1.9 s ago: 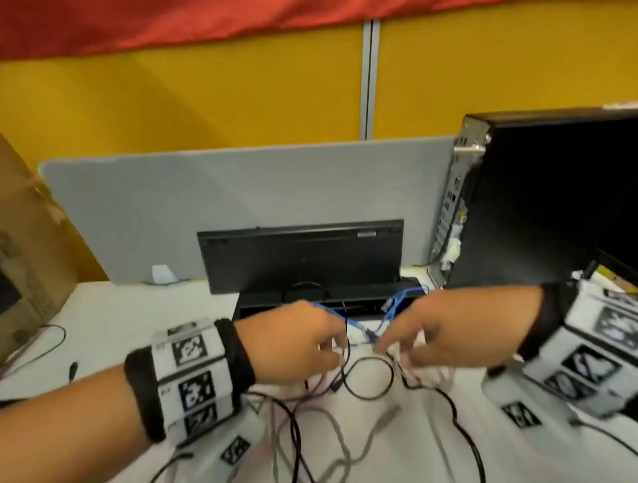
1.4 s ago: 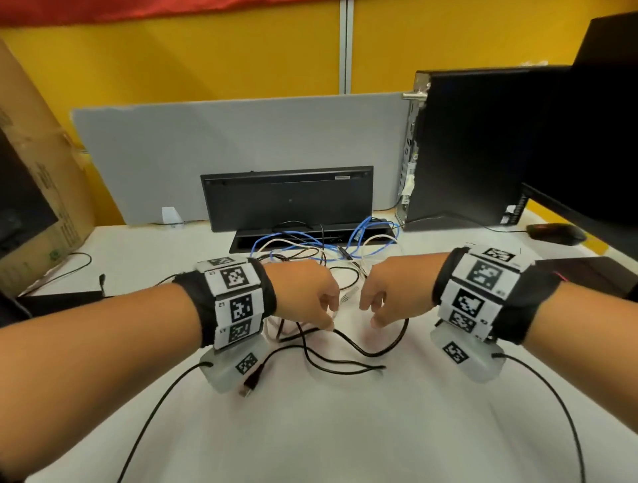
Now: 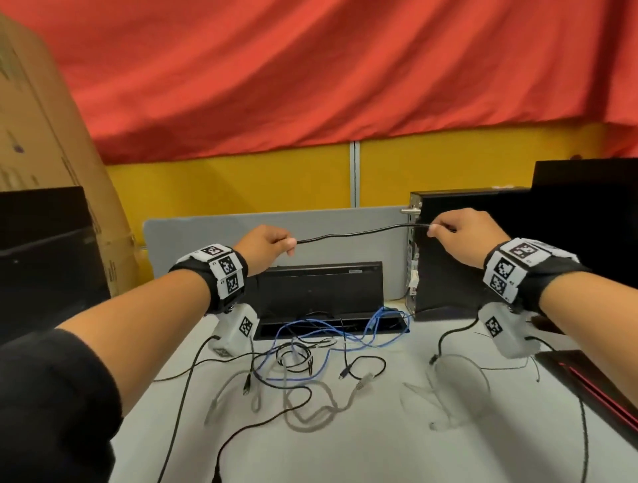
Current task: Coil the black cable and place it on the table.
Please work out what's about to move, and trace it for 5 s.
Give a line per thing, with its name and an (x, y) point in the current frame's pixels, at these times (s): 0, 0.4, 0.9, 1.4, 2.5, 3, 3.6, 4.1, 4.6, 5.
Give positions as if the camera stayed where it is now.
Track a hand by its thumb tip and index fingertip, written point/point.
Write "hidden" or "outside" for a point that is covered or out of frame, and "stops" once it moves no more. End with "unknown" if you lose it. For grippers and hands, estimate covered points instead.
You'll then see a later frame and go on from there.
thick black cable: (359, 233) (357, 223) (347, 219) (323, 239) (337, 236) (328, 249) (328, 277) (340, 262) (327, 255) (314, 241)
left hand: (294, 238)/(292, 255) (285, 228)/(280, 241) (280, 221)/(280, 231) (310, 231)/(310, 247) (298, 238)/(291, 260) (320, 230)/(333, 215) (313, 277)/(326, 253) (316, 267)/(328, 286) (325, 236)/(347, 245) (313, 201)/(319, 204)
right hand: (430, 224)/(430, 238) (438, 218)/(436, 229) (419, 242)/(418, 240) (338, 231)/(335, 242) (375, 222)/(378, 239) (337, 279)/(348, 299) (334, 272)/(343, 278) (357, 244)/(368, 246) (355, 246)/(353, 248) (335, 276)/(330, 263)

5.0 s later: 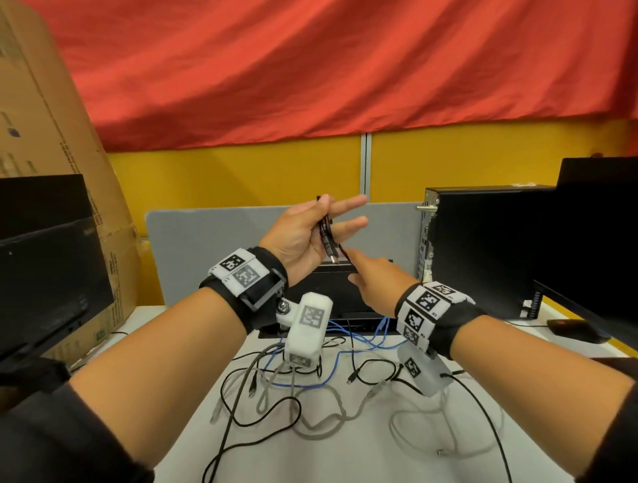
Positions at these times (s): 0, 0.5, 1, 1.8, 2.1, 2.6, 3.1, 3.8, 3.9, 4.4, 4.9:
thick black cable: (329, 239) (294, 227) (329, 241) (312, 284) (311, 285) (338, 311) (335, 332) (336, 308) (340, 309) stops
left hand: (330, 196)/(337, 199) (294, 190)/(290, 193) (338, 222)/(362, 232) (318, 252)/(328, 257) (326, 285)/(329, 287) (325, 289)/(339, 319) (332, 284)/(323, 325) (337, 278)/(334, 313) (334, 276)/(341, 307) (331, 268)/(340, 291) (350, 273)/(351, 299)
right hand: (349, 276)/(343, 262) (343, 238)/(341, 235) (348, 218)/(364, 222) (334, 326)/(335, 341) (325, 321)/(333, 342) (340, 293)/(344, 311) (351, 283)/(328, 269) (347, 286)/(332, 262) (352, 287)/(337, 269) (338, 297)/(332, 271) (337, 286)/(324, 298)

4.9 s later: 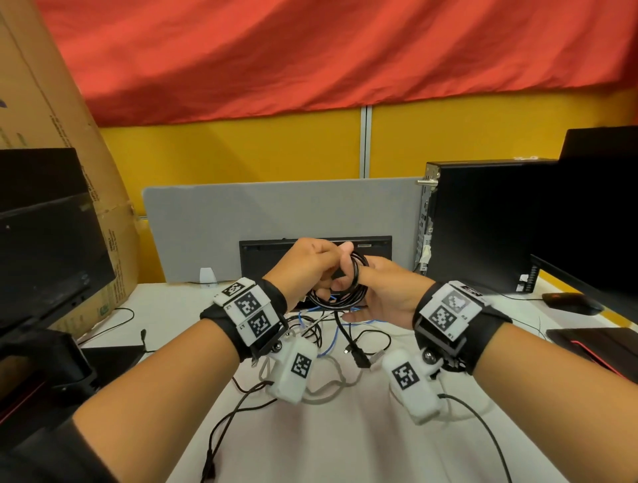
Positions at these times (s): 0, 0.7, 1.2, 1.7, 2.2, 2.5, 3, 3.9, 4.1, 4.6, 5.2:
thick black cable: (344, 281) (339, 267) (331, 263) (313, 274) (347, 268) (340, 259) (342, 262) (348, 256) (344, 260) (335, 269) (325, 257)
left hand: (350, 243)/(350, 269) (337, 234)/(327, 258) (330, 230)/(317, 258) (312, 246)/(306, 264) (332, 233)/(334, 258) (325, 226)/(332, 249) (327, 229)/(336, 253) (339, 230)/(332, 256) (336, 235)/(328, 260) (322, 241)/(317, 264) (306, 228)/(305, 254)
right hand: (337, 256)/(324, 269) (335, 253)/(346, 264) (348, 247)/(335, 263) (352, 247)/(349, 260) (363, 247)/(355, 250) (356, 246)/(343, 252) (352, 266)/(330, 250) (353, 262)/(367, 277) (351, 267)/(368, 285) (345, 254)/(351, 269) (353, 257)/(345, 267)

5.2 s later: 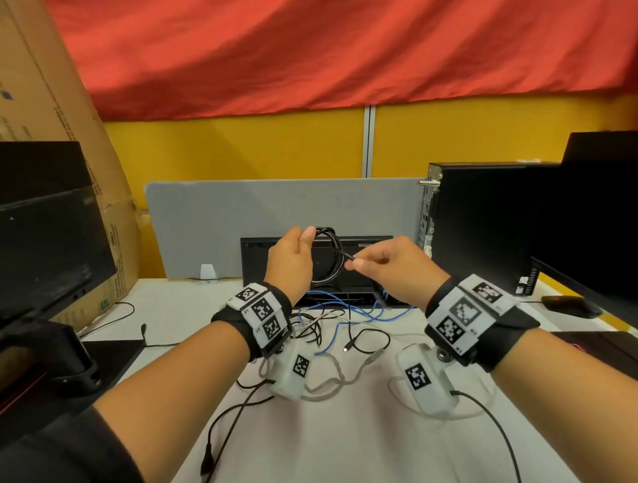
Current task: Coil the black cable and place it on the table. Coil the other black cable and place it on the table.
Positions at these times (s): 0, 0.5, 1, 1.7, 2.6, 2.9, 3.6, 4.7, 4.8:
thick black cable: (327, 255) (343, 243) (348, 253) (334, 268) (356, 263) (339, 266) (294, 293) (192, 396) (193, 396)
thin black USB cable: (244, 403) (244, 403) (244, 403) (244, 403) (244, 403) (244, 403) (244, 403) (264, 383) (266, 373)
left hand: (309, 226)/(307, 251) (318, 226)/(334, 237) (335, 248)/(342, 250) (321, 267)/(334, 267) (337, 261)/(346, 261) (316, 258)/(328, 259) (285, 287)/(287, 287) (184, 383)/(182, 381) (198, 377)/(187, 369)
right hand: (355, 255)/(347, 265) (367, 249)/(354, 246) (360, 260)/(360, 260) (345, 276)/(351, 260) (354, 271)/(355, 255) (344, 294)/(339, 264) (305, 292)/(310, 300) (281, 319)/(286, 327) (281, 302)/(287, 312)

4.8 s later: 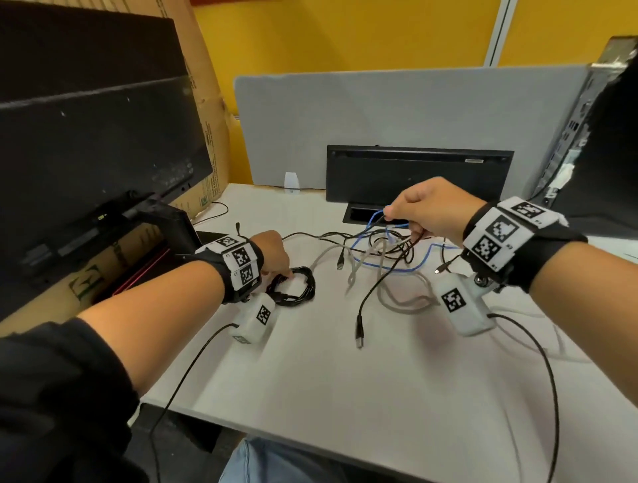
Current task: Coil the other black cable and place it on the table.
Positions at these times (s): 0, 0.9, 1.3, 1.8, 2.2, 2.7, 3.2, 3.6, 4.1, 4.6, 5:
thick black cable: (293, 286) (327, 269) stops
thin black USB cable: (394, 267) outside outside outside (606, 7) (558, 22) outside outside (615, 6) (595, 57) (565, 40)
left hand: (291, 272)/(280, 265) (389, 93)/(395, 107) (444, 68)/(450, 81) (414, 77)/(410, 98) (372, 94)/(370, 112) (433, 65)/(429, 83) (447, 63)/(438, 92) (397, 88)/(391, 110) (368, 88)/(360, 112) (348, 104)/(340, 124) (435, 99)/(423, 122)
right hand: (383, 208)/(387, 220) (624, 60)/(620, 81) (560, 118)/(546, 107) (613, 55)/(611, 85) outside (564, 141)/(561, 150) (559, 52)/(556, 65) outside outside outside (570, 126)/(558, 116)

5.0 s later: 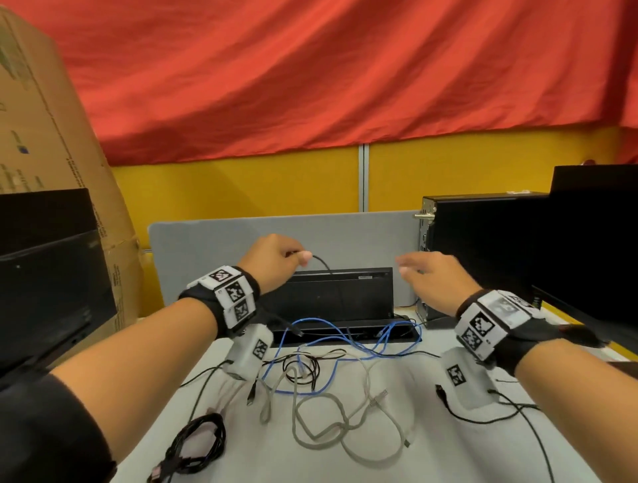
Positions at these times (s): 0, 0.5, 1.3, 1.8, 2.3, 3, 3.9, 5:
thin black USB cable: (327, 267) (349, 269) (351, 266) (322, 303) (325, 313) (302, 299) (322, 327) (324, 321)
left hand: (309, 252)/(303, 267) (314, 268)/(312, 288) (333, 271)/(356, 269) (325, 308)/(337, 276) (330, 302)/(358, 309) (303, 270)/(310, 261) (327, 303)/(353, 301) (325, 304)/(352, 299)
right hand: (401, 266)/(395, 257) (382, 259)/(383, 270) (379, 294)/(377, 308) (331, 342)/(340, 370) (337, 290)/(352, 302) (327, 326)/(331, 357) (356, 288)/(347, 305) (345, 281)/(343, 289)

